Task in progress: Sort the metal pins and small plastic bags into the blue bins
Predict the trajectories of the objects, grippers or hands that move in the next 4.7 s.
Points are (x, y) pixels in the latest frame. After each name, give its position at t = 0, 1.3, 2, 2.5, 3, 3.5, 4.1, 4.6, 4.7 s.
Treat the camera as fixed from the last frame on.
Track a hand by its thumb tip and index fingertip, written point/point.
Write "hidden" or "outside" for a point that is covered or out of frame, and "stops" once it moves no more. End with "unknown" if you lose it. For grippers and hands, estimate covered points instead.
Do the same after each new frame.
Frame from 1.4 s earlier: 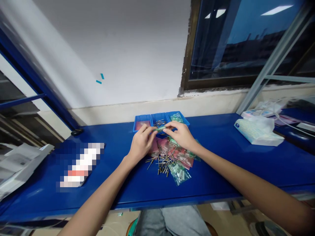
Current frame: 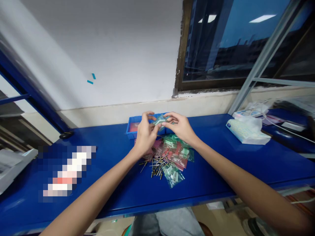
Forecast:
small green plastic bag: (160, 121) (170, 120) stops
thin metal pin: hidden hidden hidden hidden (151, 138) (153, 136) (154, 135) (154, 125) hidden
left hand: (161, 124)/(155, 114) (139, 137)/(142, 137) (137, 143)/(144, 144) (138, 141)/(145, 138) (149, 138)/(150, 138) (151, 138)/(154, 137) (153, 136)/(153, 136) (152, 132)/(156, 125) (153, 131)/(155, 128)
right hand: (163, 123)/(163, 118) (157, 138)/(156, 142) (155, 143)/(155, 146) (155, 142)/(154, 146) (155, 142)/(153, 143) (156, 136)/(156, 139) stops

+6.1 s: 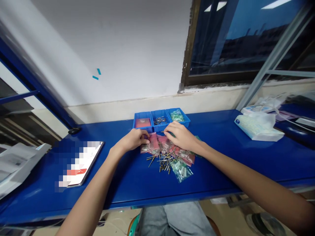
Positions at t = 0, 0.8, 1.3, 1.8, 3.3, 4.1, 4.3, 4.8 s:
left hand: (149, 141)/(150, 139) (161, 130)/(157, 131) (161, 135)/(164, 127) (161, 132)/(162, 126) (162, 132)/(160, 132) (162, 132)/(161, 131) (162, 132)/(161, 130) (161, 136)/(162, 136)
right hand: (166, 132)/(164, 137) (163, 133)/(161, 134) (164, 131)/(162, 131) (163, 134)/(160, 133) (163, 133)/(161, 135) (164, 134)/(161, 136) stops

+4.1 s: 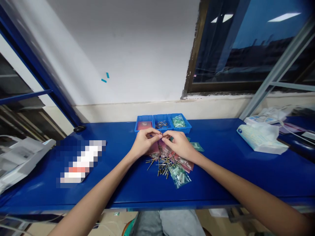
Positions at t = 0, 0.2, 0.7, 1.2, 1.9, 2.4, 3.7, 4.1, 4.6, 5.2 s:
small pink plastic bag: (153, 149) (153, 149) (153, 149) (153, 149) (151, 146) (152, 145) (154, 126) (158, 133) (160, 134) (162, 131)
left hand: (162, 136)/(162, 135) (163, 136)/(162, 134) (161, 140)/(162, 140) (163, 136)/(161, 135) (153, 151)/(156, 141) (150, 152)/(152, 146) (147, 129)/(152, 117) (151, 133)/(156, 120) (153, 137)/(159, 120) (153, 135)/(160, 128)
right hand: (164, 138)/(161, 140) (163, 138)/(162, 142) (163, 137)/(163, 141) (163, 137)/(162, 139) (161, 143)/(159, 147) (159, 147)/(159, 153) (164, 135)/(162, 121) (165, 132)/(164, 131) (166, 130)/(165, 128) (169, 125)/(164, 126)

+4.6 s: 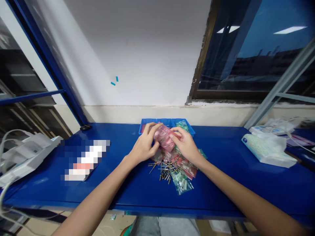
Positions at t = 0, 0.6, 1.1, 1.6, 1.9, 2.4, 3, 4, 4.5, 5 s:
small pink plastic bag: (165, 138) (167, 135) (165, 130) (168, 130) (169, 132) (163, 131) (163, 133) (149, 124) (147, 127) (148, 126)
left hand: (157, 140)/(164, 124) (157, 138)/(164, 132) (161, 137)/(158, 121) (165, 145)/(167, 132) (163, 145)/(169, 136) (156, 137)/(156, 125) (169, 145)/(166, 136) (144, 124)/(143, 123) unknown
right hand: (170, 135)/(169, 133) (174, 130)/(169, 130) (171, 133)/(171, 136) (171, 133)/(174, 137) (167, 138)/(167, 140) (171, 134)/(169, 127) (171, 134)/(169, 121) (156, 123)/(153, 115) (151, 133)/(150, 128) (152, 132)/(149, 124)

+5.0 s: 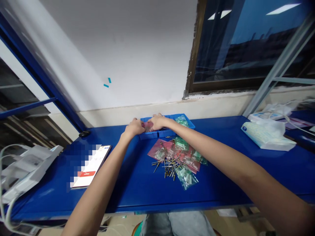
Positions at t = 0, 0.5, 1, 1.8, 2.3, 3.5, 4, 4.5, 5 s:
small green plastic bag: (181, 144) (181, 144) (181, 144) (181, 144) (183, 140) (171, 135) (172, 133) (171, 131) (175, 134)
right hand: (151, 131)/(148, 123) (174, 135)/(171, 136) (176, 141)/(172, 142) (181, 138)/(177, 140) (184, 143)/(181, 137) (173, 138)/(175, 135) (175, 135)/(180, 139) (176, 133)/(176, 127) (176, 135)/(178, 133)

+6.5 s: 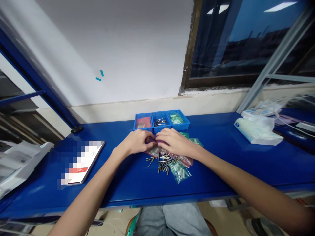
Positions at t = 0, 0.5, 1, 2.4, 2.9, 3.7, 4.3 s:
small pink plastic bag: (153, 148) (153, 145) (151, 144) (148, 127) (155, 129) (161, 130) (160, 129)
left hand: (153, 142)/(153, 140) (158, 146)/(152, 143) (155, 149)/(150, 140) (146, 129)/(150, 118) (152, 121)/(159, 127) (152, 128)/(156, 121) (154, 129)/(157, 128)
right hand: (159, 143)/(156, 144) (159, 147)/(158, 146) (160, 146)/(155, 148) (160, 141)/(157, 138) (166, 131)/(160, 131) (166, 127)/(163, 123) (171, 118)/(165, 123)

